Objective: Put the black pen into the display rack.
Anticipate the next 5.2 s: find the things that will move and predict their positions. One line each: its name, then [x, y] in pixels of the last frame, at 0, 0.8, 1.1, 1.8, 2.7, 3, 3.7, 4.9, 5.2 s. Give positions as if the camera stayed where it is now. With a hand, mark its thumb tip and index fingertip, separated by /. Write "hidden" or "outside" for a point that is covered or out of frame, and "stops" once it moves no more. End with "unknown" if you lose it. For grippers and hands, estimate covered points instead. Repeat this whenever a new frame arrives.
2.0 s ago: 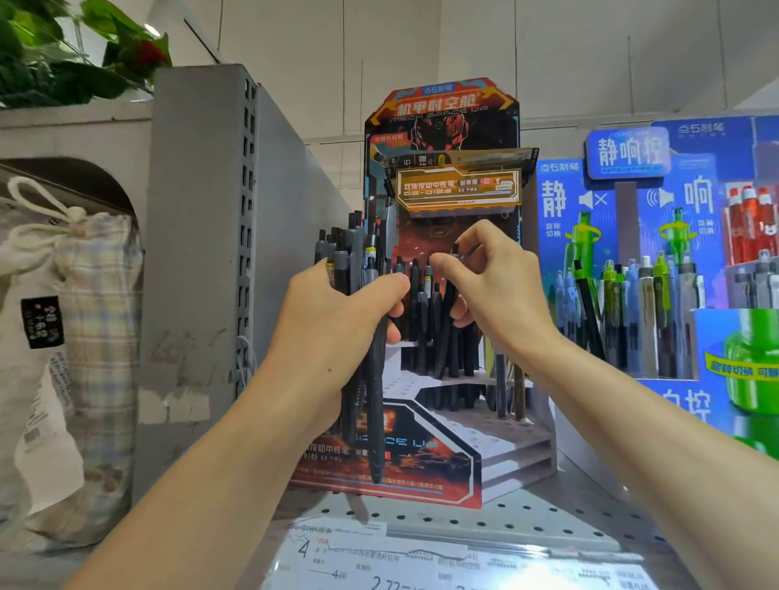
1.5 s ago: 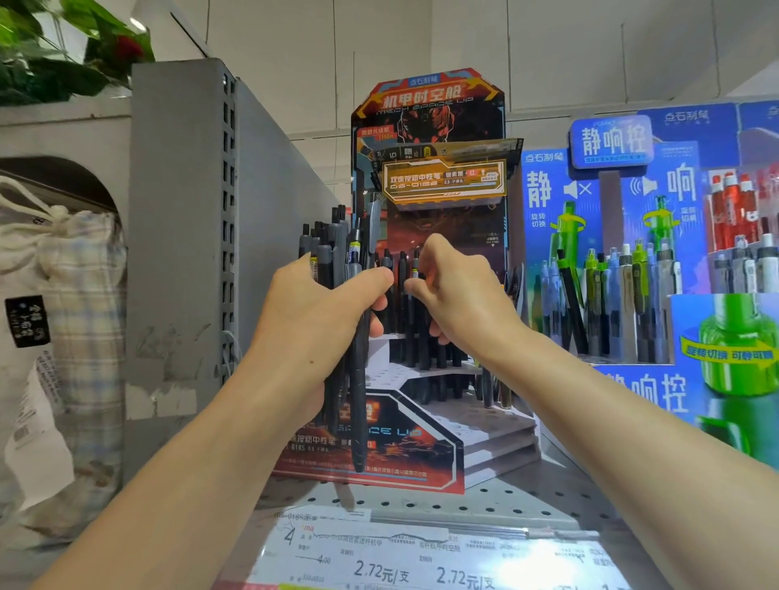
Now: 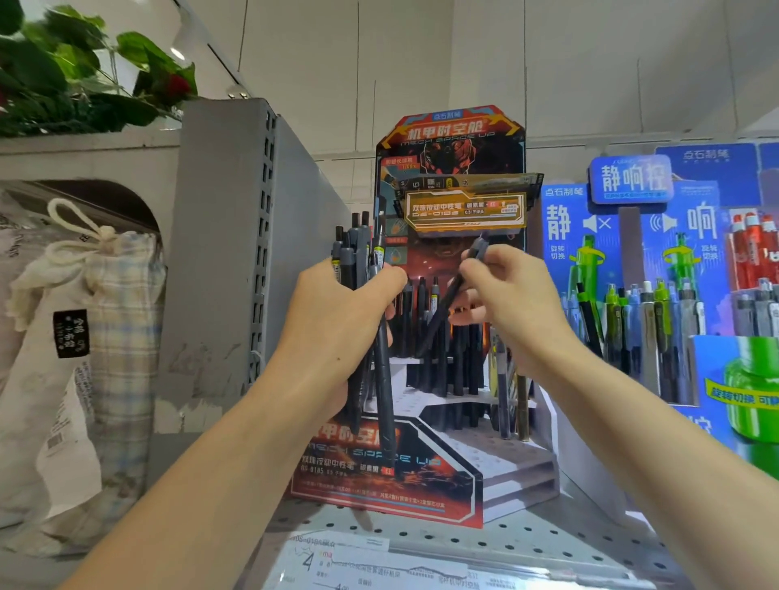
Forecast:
bunch of black pens: [364, 310] [359, 316] [358, 314] [359, 315] [387, 327] [380, 333] [346, 322] [337, 315] [338, 313]
black pen: [450, 297] [431, 324] [427, 326] [427, 345] hidden hidden hidden hidden hidden
black pen: hidden hidden hidden hidden [422, 295] [433, 294] [419, 323] stops
left hand: [399, 270]/[386, 287] [391, 266]/[379, 284] [392, 266]/[380, 284] [395, 265]/[385, 288] [430, 281]/[431, 290] [425, 263]/[417, 295] [381, 252]/[373, 277] [373, 256]/[363, 279] [373, 254]/[365, 278]
right hand: [465, 262]/[459, 264] [434, 287]/[438, 248] [427, 294]/[427, 253] [419, 307]/[424, 289] [445, 245]/[436, 257] [477, 243]/[472, 252] [423, 279]/[428, 255] stops

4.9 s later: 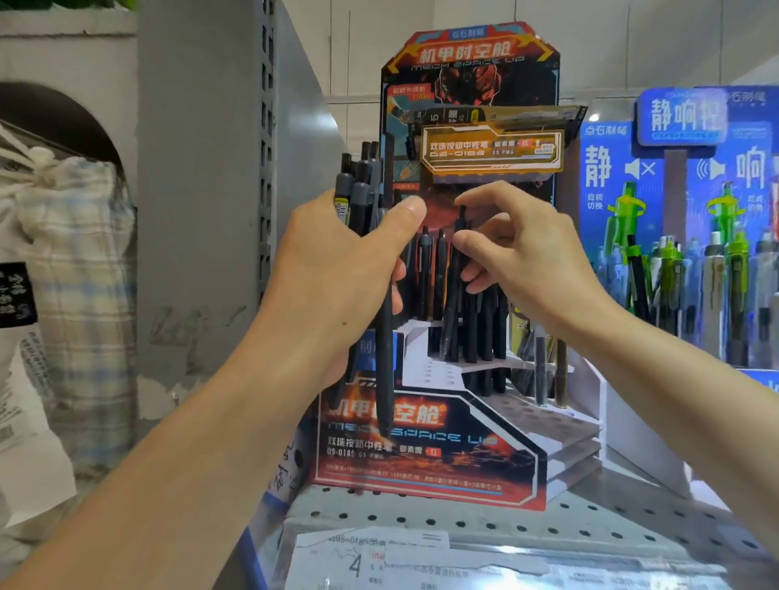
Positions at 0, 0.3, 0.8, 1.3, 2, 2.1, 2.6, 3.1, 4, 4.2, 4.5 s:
bunch of black pens: [368, 270] [369, 268] [377, 260] [387, 267] [395, 256] [376, 265] [391, 292] [396, 294] [410, 300] [404, 296] [391, 302]
black pen: [454, 282] [451, 281] [441, 294] [440, 307] hidden hidden hidden hidden hidden hidden hidden
black pen: hidden hidden hidden hidden [431, 297] [443, 289] [462, 283] [455, 293] hidden hidden hidden
left hand: [413, 194]/[402, 224] [414, 191]/[404, 222] [426, 181]/[412, 207] [437, 180]/[420, 207] [454, 161]/[427, 191] [433, 161]/[412, 191] [418, 193]/[426, 208] [431, 187]/[430, 198] [458, 211]/[449, 223] [449, 202]/[451, 222] [433, 213]/[446, 224]
right hand: [459, 231]/[459, 203] [455, 232]/[457, 202] [441, 245]/[438, 230] [433, 257]/[431, 242] [428, 262]/[412, 217] [432, 263]/[422, 205] [462, 245]/[454, 196] [462, 254]/[445, 217] [461, 240]/[452, 238] [465, 214]/[439, 236] [451, 220]/[431, 226]

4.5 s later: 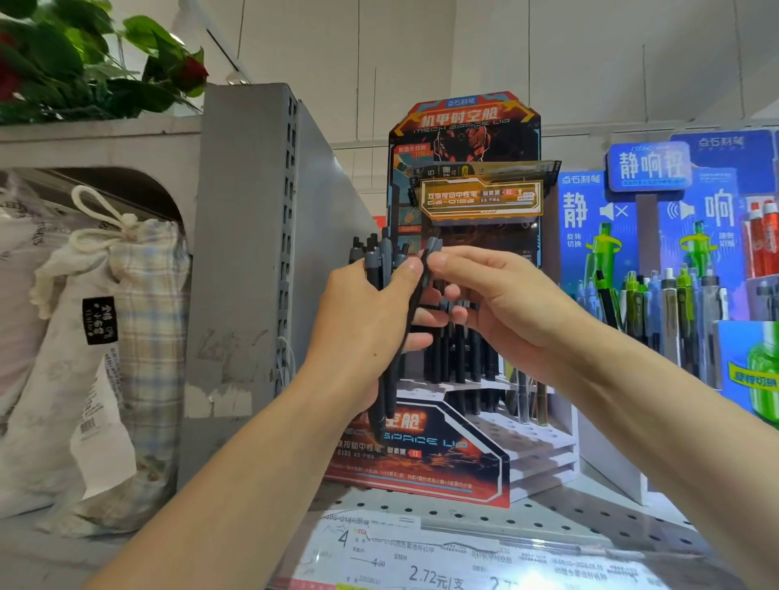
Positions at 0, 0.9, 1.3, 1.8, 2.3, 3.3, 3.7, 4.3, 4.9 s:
black pen: [413, 304] [433, 312] [419, 324] [421, 333] hidden hidden hidden hidden hidden
black pen: hidden hidden hidden hidden [395, 297] [466, 287] [450, 320] [439, 330] hidden
left hand: [413, 256]/[426, 264] [390, 263]/[400, 278] [392, 260]/[385, 261] [393, 262]/[396, 273] [417, 240]/[413, 229] [400, 226]/[395, 243] [399, 231]/[411, 242] [415, 237]/[434, 257] [433, 250]/[429, 262]
right hand: [428, 260]/[414, 265] [438, 267]/[434, 267] [408, 287]/[412, 264] [413, 282]/[423, 283] [416, 235]/[398, 247] [492, 228]/[484, 238] [457, 259]/[453, 267] [436, 293]/[439, 283] [433, 243]/[428, 276]

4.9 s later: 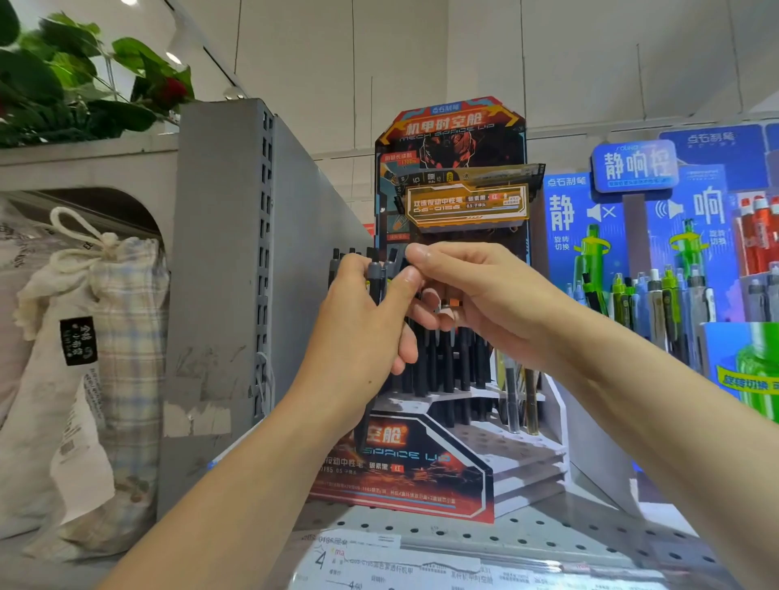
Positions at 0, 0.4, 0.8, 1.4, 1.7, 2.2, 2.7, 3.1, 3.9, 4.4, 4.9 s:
bunch of black pens: [369, 343] [340, 345] [334, 351] [333, 353] [335, 352] [335, 349] [353, 339] hidden hidden hidden hidden
black pen: [385, 310] [419, 289] [431, 276] [407, 321] [399, 334] [405, 343] hidden hidden hidden hidden hidden
black pen: hidden hidden hidden hidden hidden hidden [370, 311] [411, 297] [411, 318] [401, 334] [401, 345]
black pen: hidden hidden hidden hidden hidden hidden hidden [335, 338] [292, 339] [318, 341] [342, 342]
left hand: [408, 261]/[406, 272] [365, 259]/[376, 278] [354, 266]/[372, 293] [353, 273]/[367, 293] [354, 270]/[371, 288] [356, 264]/[379, 276] [372, 235]/[400, 229] [354, 233]/[378, 249] [295, 274]/[307, 283] [317, 268]/[328, 289] [342, 258]/[372, 273]
right hand: [408, 253]/[405, 287] [446, 224]/[439, 236] [452, 210]/[446, 225] [403, 260]/[404, 254] [388, 286]/[392, 270] [389, 292]/[402, 292] [379, 279]/[362, 274] [416, 256]/[409, 259] [410, 291]/[413, 239] [396, 310]/[393, 269] [398, 311]/[396, 281]

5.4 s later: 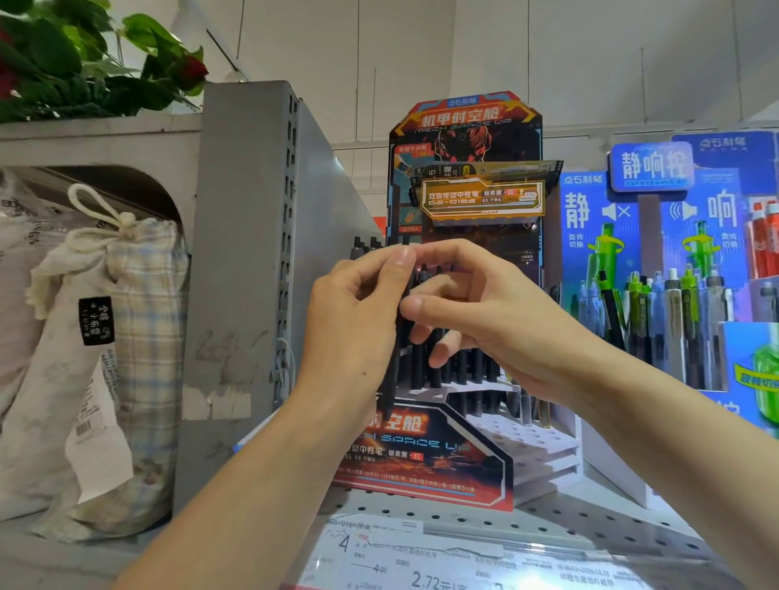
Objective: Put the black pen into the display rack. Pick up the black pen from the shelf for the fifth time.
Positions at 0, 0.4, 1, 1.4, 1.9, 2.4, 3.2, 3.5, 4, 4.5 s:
black pen: [396, 328] [440, 316] [447, 316] [444, 324] [435, 339] [438, 351] hidden hidden hidden hidden
left hand: [406, 250]/[425, 238] [417, 326]/[428, 315] [485, 525]/[474, 514] [487, 530]/[480, 523] [485, 530]/[479, 519] [481, 528]/[477, 526] unknown
right hand: [409, 306]/[405, 260] [438, 282]/[438, 279] [445, 290]/[459, 281] [437, 310]/[450, 280] [429, 327]/[435, 280] [439, 336]/[449, 279] unknown

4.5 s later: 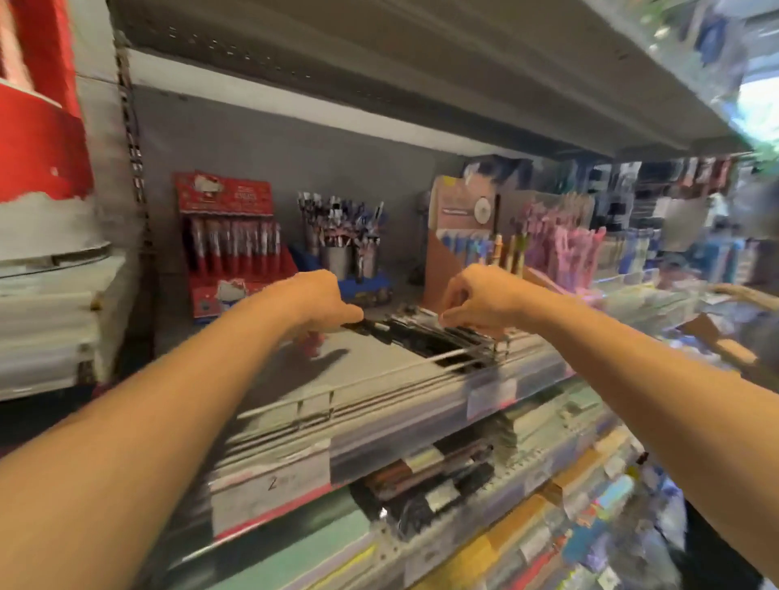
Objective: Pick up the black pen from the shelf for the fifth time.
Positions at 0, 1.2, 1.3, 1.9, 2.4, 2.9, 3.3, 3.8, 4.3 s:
black pen: [365, 330] [313, 341] [308, 346] [317, 345] [316, 322] [310, 284] hidden hidden hidden
black pen: hidden [392, 331] [392, 331] [380, 329] [365, 298] [335, 309] hidden hidden hidden
black pen: hidden hidden hidden hidden hidden [418, 310] [386, 274] [370, 272] [363, 303]
bunch of black pens: hidden hidden hidden hidden hidden hidden [347, 275] [355, 273] [349, 299]
left hand: [357, 311]/[330, 323] [319, 339]/[314, 355] [317, 334]/[321, 346] [349, 310]/[349, 328] [342, 265]/[339, 284] [326, 251]/[328, 258] [383, 243]/[372, 252] [383, 247]/[379, 259] [382, 277]/[375, 282]
right hand: [441, 318]/[445, 318] [391, 345]/[412, 343] [388, 344]/[408, 345] [391, 333]/[384, 329] [368, 304]/[366, 298] [378, 273]/[373, 287] [383, 232]/[376, 235] [405, 304]/[410, 309] [382, 334]/[405, 324]

